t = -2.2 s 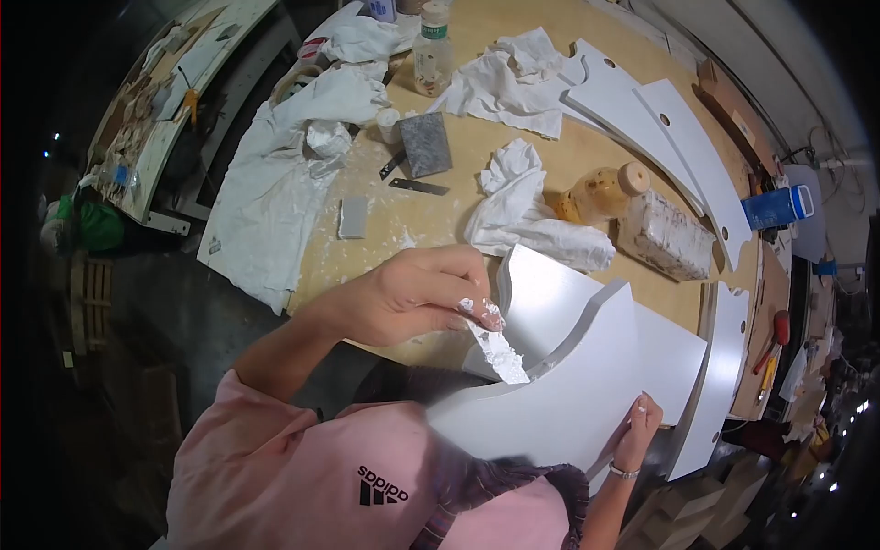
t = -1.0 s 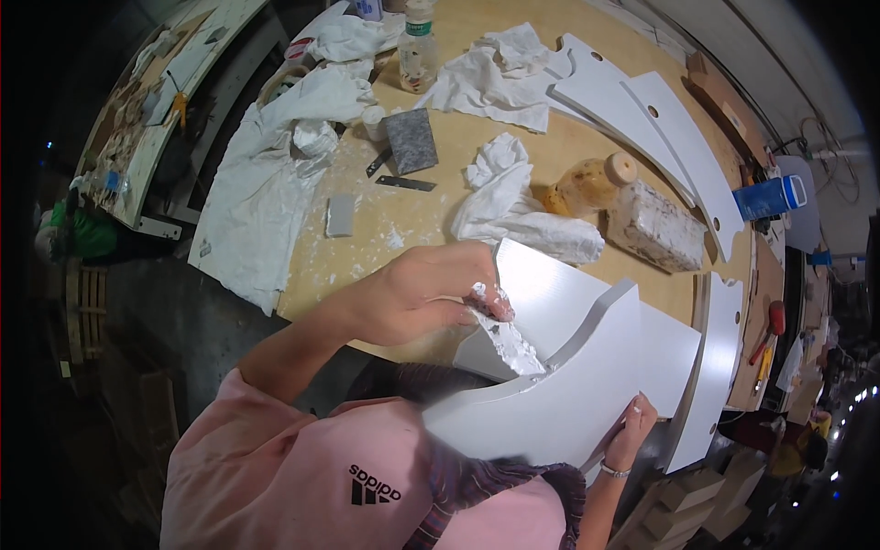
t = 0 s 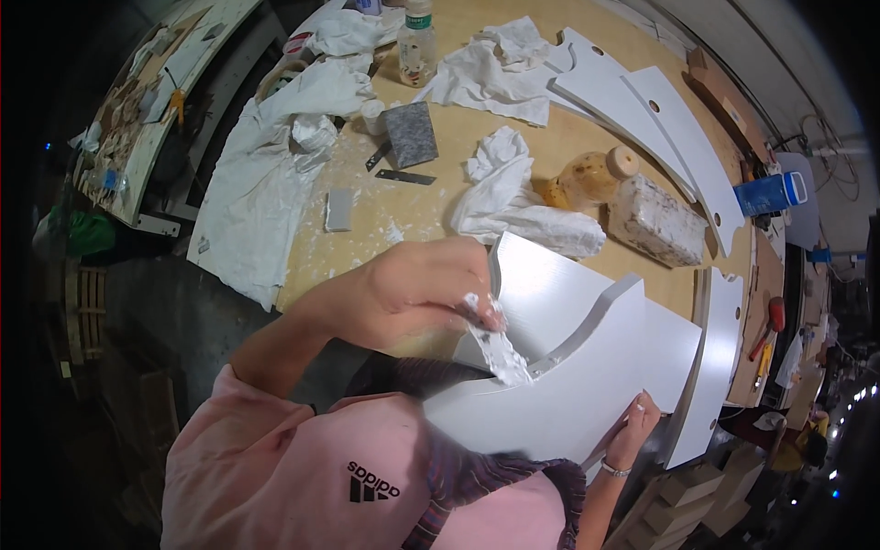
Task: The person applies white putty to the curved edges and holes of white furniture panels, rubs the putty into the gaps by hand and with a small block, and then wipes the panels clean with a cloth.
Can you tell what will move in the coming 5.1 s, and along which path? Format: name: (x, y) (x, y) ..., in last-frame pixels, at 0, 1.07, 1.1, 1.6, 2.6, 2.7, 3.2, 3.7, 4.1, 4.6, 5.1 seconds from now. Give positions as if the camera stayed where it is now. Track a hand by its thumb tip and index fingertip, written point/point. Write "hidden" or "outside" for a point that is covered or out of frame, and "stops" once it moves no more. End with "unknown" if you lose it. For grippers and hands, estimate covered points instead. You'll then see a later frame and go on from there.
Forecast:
white curved furniture panel: (569, 392) (575, 393) (575, 393) (575, 392) (562, 387) (562, 386) (564, 388) (576, 387) (580, 386) (585, 388) (588, 389)
putty-covered scraper blade: (500, 353) (516, 377) (519, 374) (503, 360) (502, 345) (511, 342) (462, 335) (452, 336) (451, 339) (454, 330) (454, 326)
left hand: (466, 323)/(494, 315) (483, 336)/(508, 336) (487, 344)/(514, 346) (474, 341)/(502, 332) (489, 310)/(498, 308) (495, 308)/(514, 313) (444, 299)/(457, 303) (432, 305)/(458, 305) (428, 313)/(455, 310) stops

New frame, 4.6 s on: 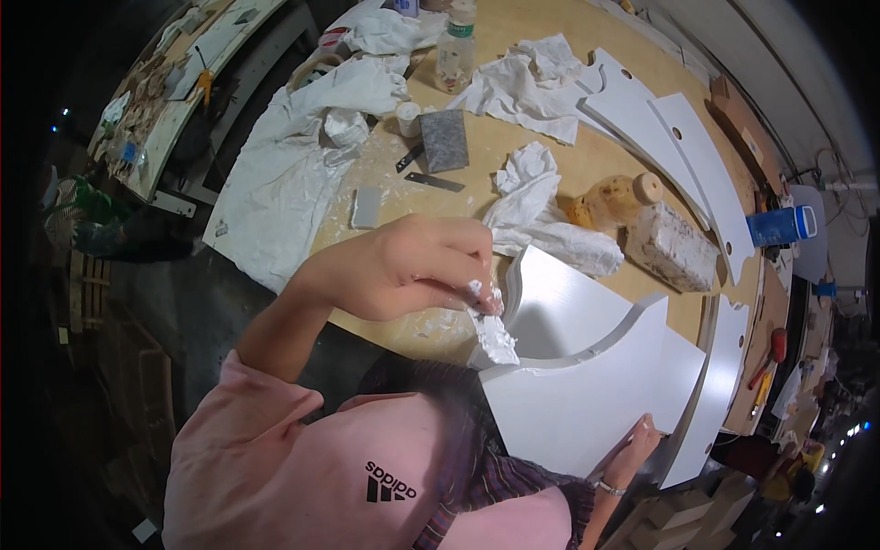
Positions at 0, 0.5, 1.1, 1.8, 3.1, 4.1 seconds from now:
white curved furniture panel: (591, 403) (594, 403) (598, 404) (598, 405) (589, 391) (569, 388)
putty-covered scraper blade: (492, 335) (492, 330) (480, 341) (480, 338) (326, 125) (333, 132)
crumpled white wiping cloth: (538, 216) (538, 216) (538, 216) (538, 216) (538, 216) (507, 242)
left hand: (463, 315)/(488, 311) (463, 318)/(488, 311) (451, 319)/(480, 317) (452, 319)/(477, 316) (324, 138)/(328, 122) (617, 310)/(610, 289)

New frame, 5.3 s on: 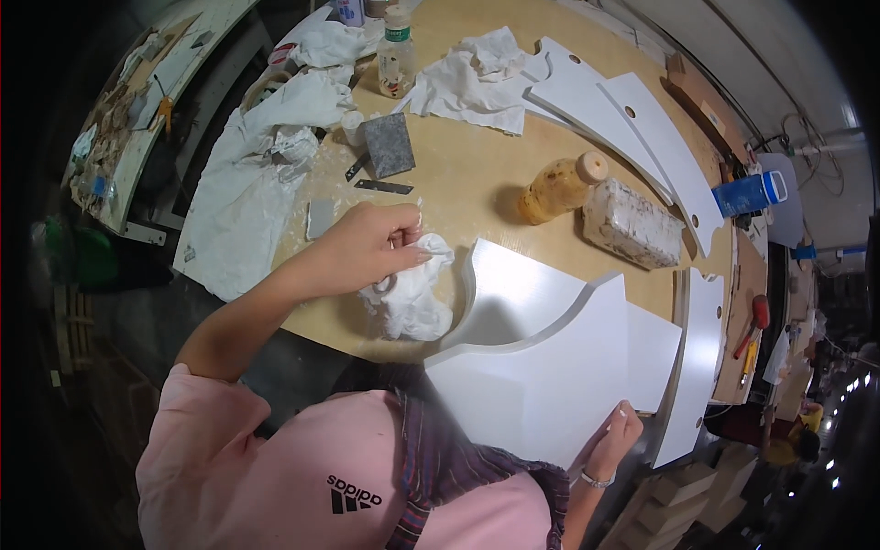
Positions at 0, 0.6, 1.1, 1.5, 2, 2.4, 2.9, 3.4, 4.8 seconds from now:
white curved furniture panel: (550, 385) (555, 388) (559, 391) (546, 389) (543, 385) (553, 390) (563, 395) (577, 405) (557, 389)
crumpled white wiping cloth: (410, 293) (449, 247) (463, 264) (413, 278) (449, 259) (449, 260) (454, 263) (453, 299) (436, 268)
left hand: (419, 258)/(404, 252) (426, 281)/(423, 255) (458, 352)/(463, 337) (524, 353)/(517, 333) (493, 362)/(512, 342) (486, 357)/(504, 361) (492, 370)/(506, 374) (513, 323)/(517, 308) (275, 155)/(277, 156)

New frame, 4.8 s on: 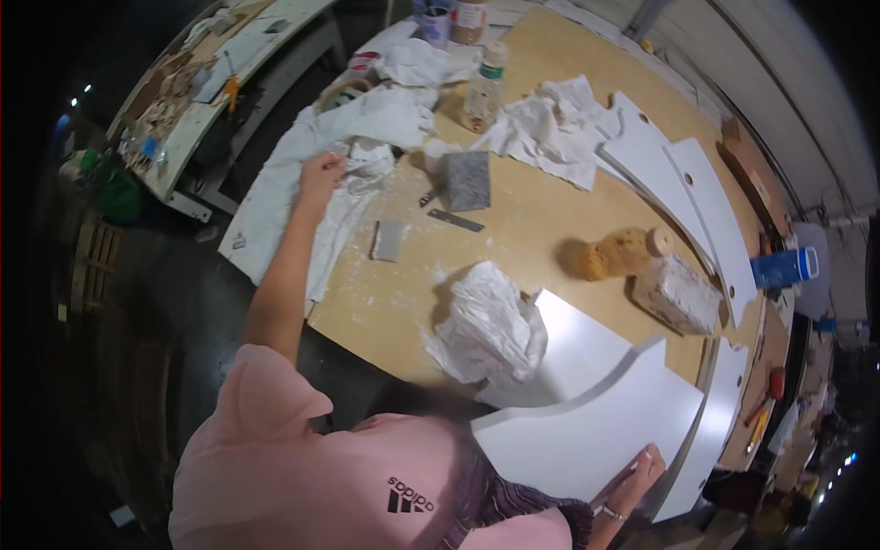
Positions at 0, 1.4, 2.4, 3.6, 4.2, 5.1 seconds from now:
putty-covered scraper blade: (353, 162) (598, 415) (619, 410) (611, 407) (623, 399) (582, 406)
left hand: (345, 164)/(347, 166) (521, 378)/(525, 376) (531, 377)/(541, 375) (523, 375)/(536, 369) (527, 368)/(544, 364) (505, 375)/(513, 367)

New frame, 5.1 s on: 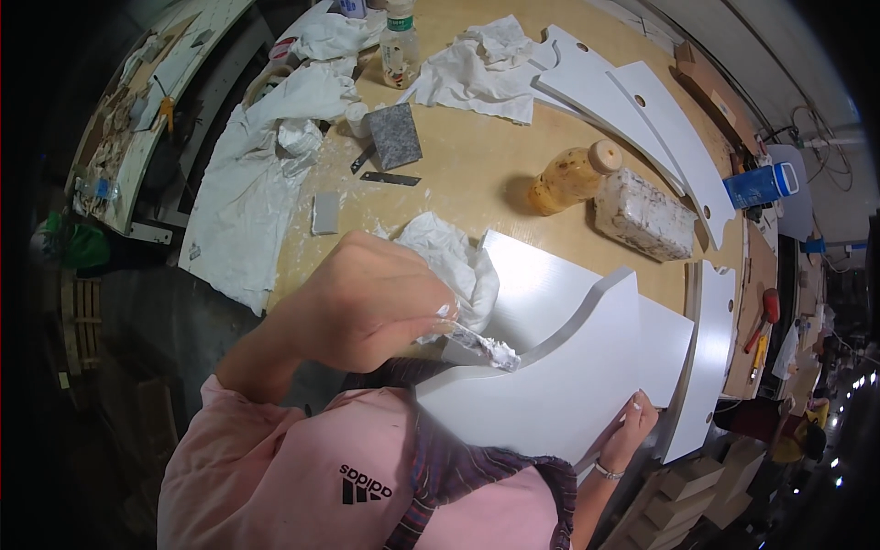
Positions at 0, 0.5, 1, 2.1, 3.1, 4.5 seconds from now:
putty-covered scraper blade: (485, 346) (490, 342) (501, 330) (446, 336) (461, 335) (542, 296)
left hand: (434, 325)/(437, 314) (442, 320)/(445, 306) (453, 311)/(457, 301) (403, 300)/(400, 297) (414, 306)/(415, 298) (490, 273)/(494, 268)

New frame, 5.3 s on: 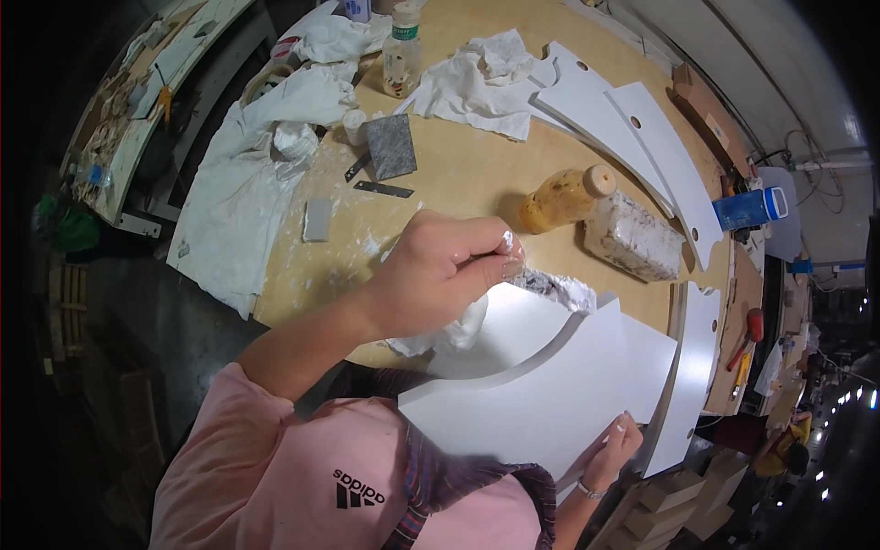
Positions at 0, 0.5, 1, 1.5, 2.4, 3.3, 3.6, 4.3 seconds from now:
putty-covered scraper blade: (554, 287) (565, 273) (572, 266) (562, 264) (540, 278) (552, 272) (519, 231) (313, 137)
left hand: (507, 266)/(507, 263) (515, 253)/(515, 253) (523, 247)/(521, 247) (521, 246)/(513, 248) (495, 259)/(490, 259) (502, 249)/(504, 250) (465, 218)/(461, 221) (319, 150)/(316, 134)

